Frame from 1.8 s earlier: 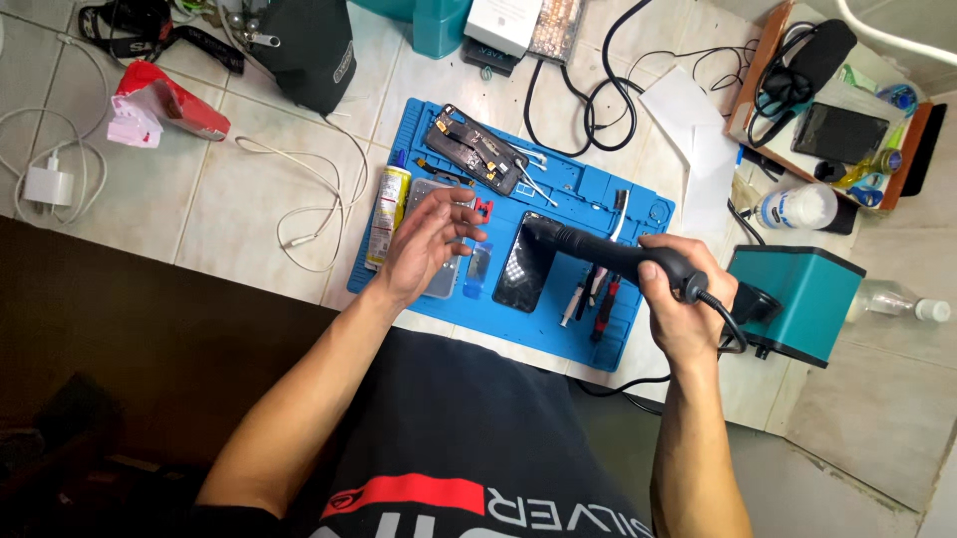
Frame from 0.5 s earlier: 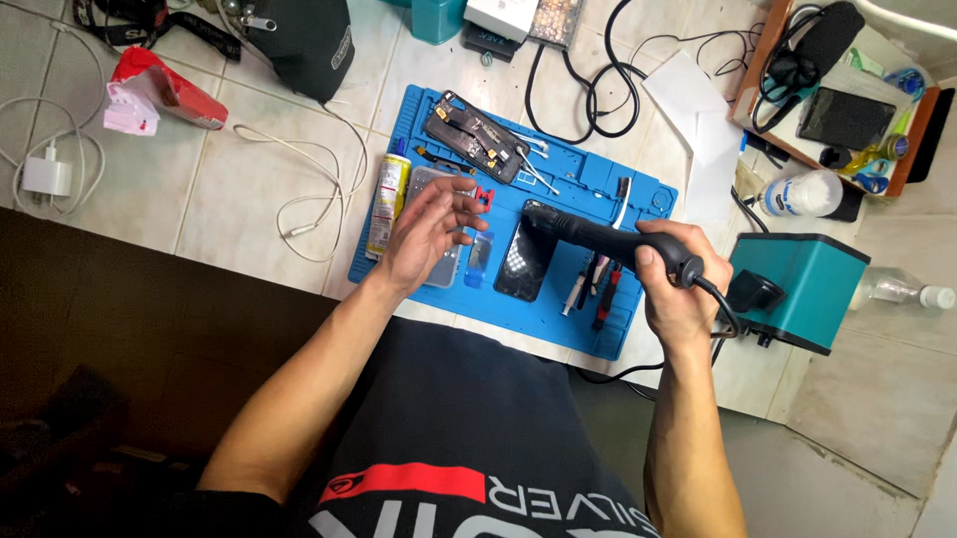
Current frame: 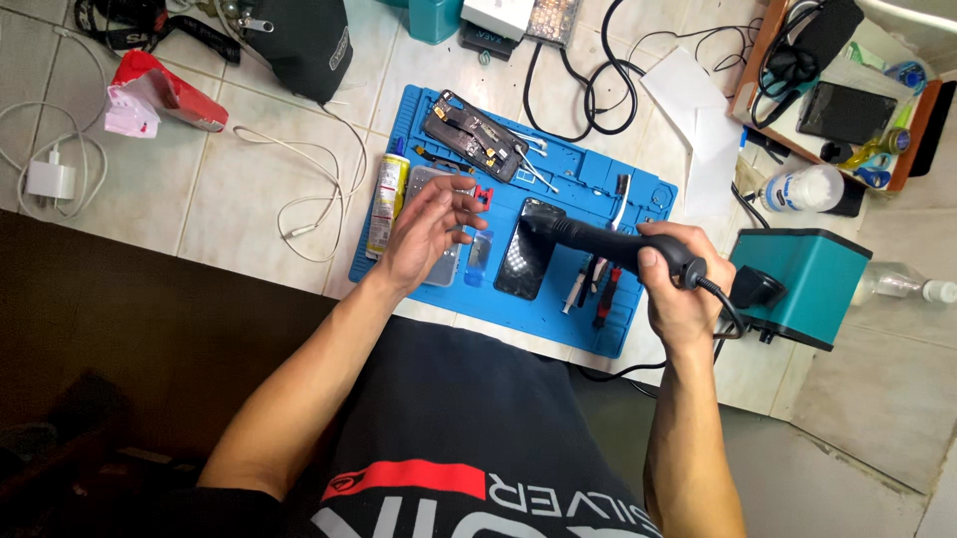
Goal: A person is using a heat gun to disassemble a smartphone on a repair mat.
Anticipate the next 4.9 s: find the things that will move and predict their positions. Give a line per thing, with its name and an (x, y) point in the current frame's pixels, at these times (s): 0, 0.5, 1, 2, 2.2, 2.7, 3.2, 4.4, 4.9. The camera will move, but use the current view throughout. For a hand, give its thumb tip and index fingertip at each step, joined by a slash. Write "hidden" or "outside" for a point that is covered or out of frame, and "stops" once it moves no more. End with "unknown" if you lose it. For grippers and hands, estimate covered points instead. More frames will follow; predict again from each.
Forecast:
black heat gun handpiece: (616, 247) (614, 256) (608, 268) (602, 287) (601, 293) (594, 304) (599, 309) (608, 313) (635, 319)
right hand: (643, 246)/(644, 227) (639, 255)/(640, 236) (633, 264)/(634, 245) (623, 282)/(622, 264) (623, 290)/(622, 273) (616, 300)/(615, 280) (623, 304)/(620, 286) (631, 306)/(627, 289) (661, 311)/(654, 295)

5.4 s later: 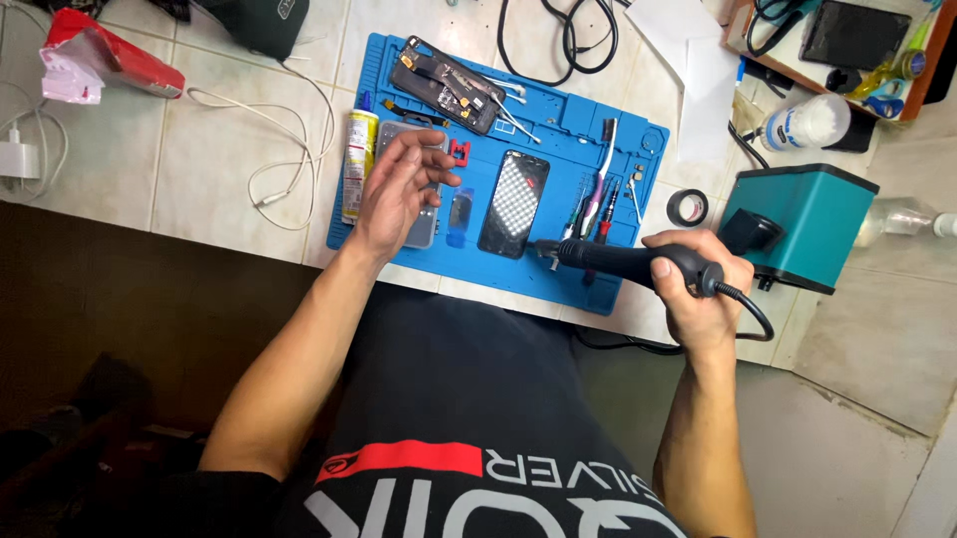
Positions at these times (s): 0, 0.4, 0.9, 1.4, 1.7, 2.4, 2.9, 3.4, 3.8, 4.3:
black heat gun handpiece: (628, 263) (629, 249) (631, 240) (631, 232) (630, 230) (634, 213) (640, 207) (641, 196) (640, 192) (644, 187)
right hand: (653, 251)/(650, 234) (655, 240)/(655, 223) (658, 234)/(657, 216) (658, 226)/(657, 207) (657, 223)/(658, 203) (664, 207)/(666, 192) (658, 198)/(663, 182) (662, 192)/(667, 176) (665, 186)/(668, 170) (664, 180)/(668, 162)

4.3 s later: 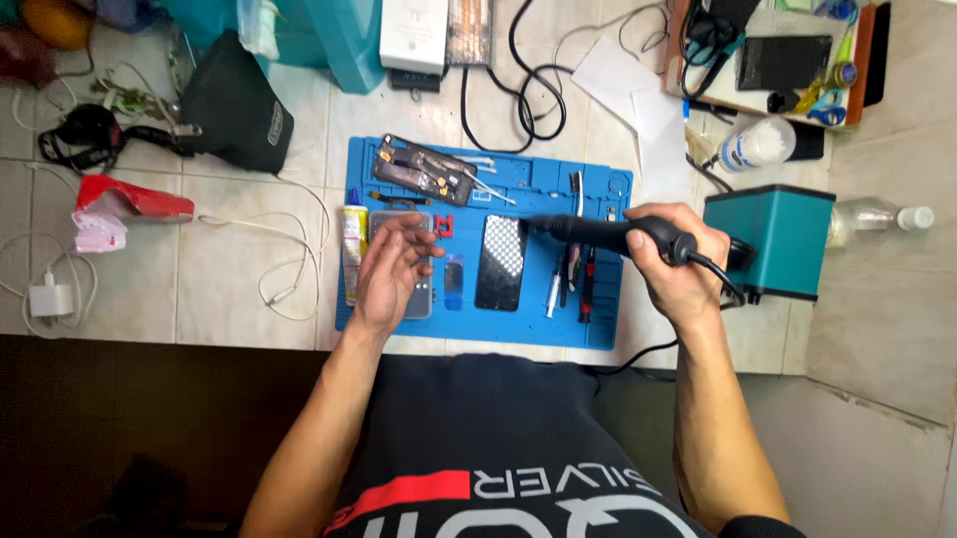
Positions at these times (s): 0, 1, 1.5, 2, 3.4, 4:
black heat gun handpiece: (612, 236) (606, 237) (586, 236) (565, 235) (563, 268) (562, 280)
right hand: (628, 228)/(629, 211) (623, 228)/(624, 211) (600, 228)/(600, 210) (577, 229)/(578, 212) (573, 260)/(572, 243) (574, 268)/(572, 250)

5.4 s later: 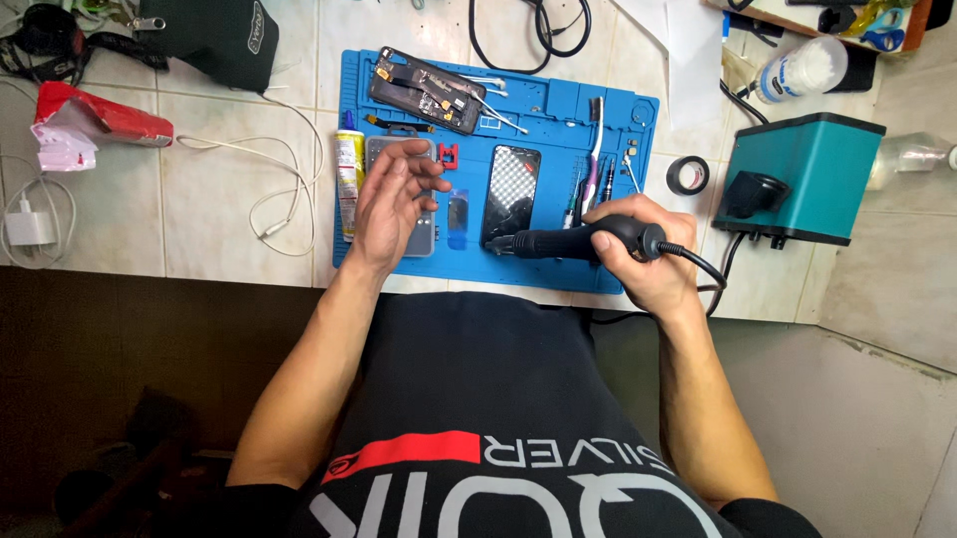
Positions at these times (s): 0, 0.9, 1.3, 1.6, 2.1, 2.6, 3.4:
black heat gun handpiece: (576, 244) (610, 251) (621, 250) (628, 243) (629, 227) (637, 194) (626, 165)
right hand: (588, 228)/(584, 208) (627, 233)/(621, 216) (637, 231)/(632, 216) (643, 228)/(639, 211) (646, 211)/(645, 198) (660, 182)/(661, 167) (651, 155)/(657, 137)

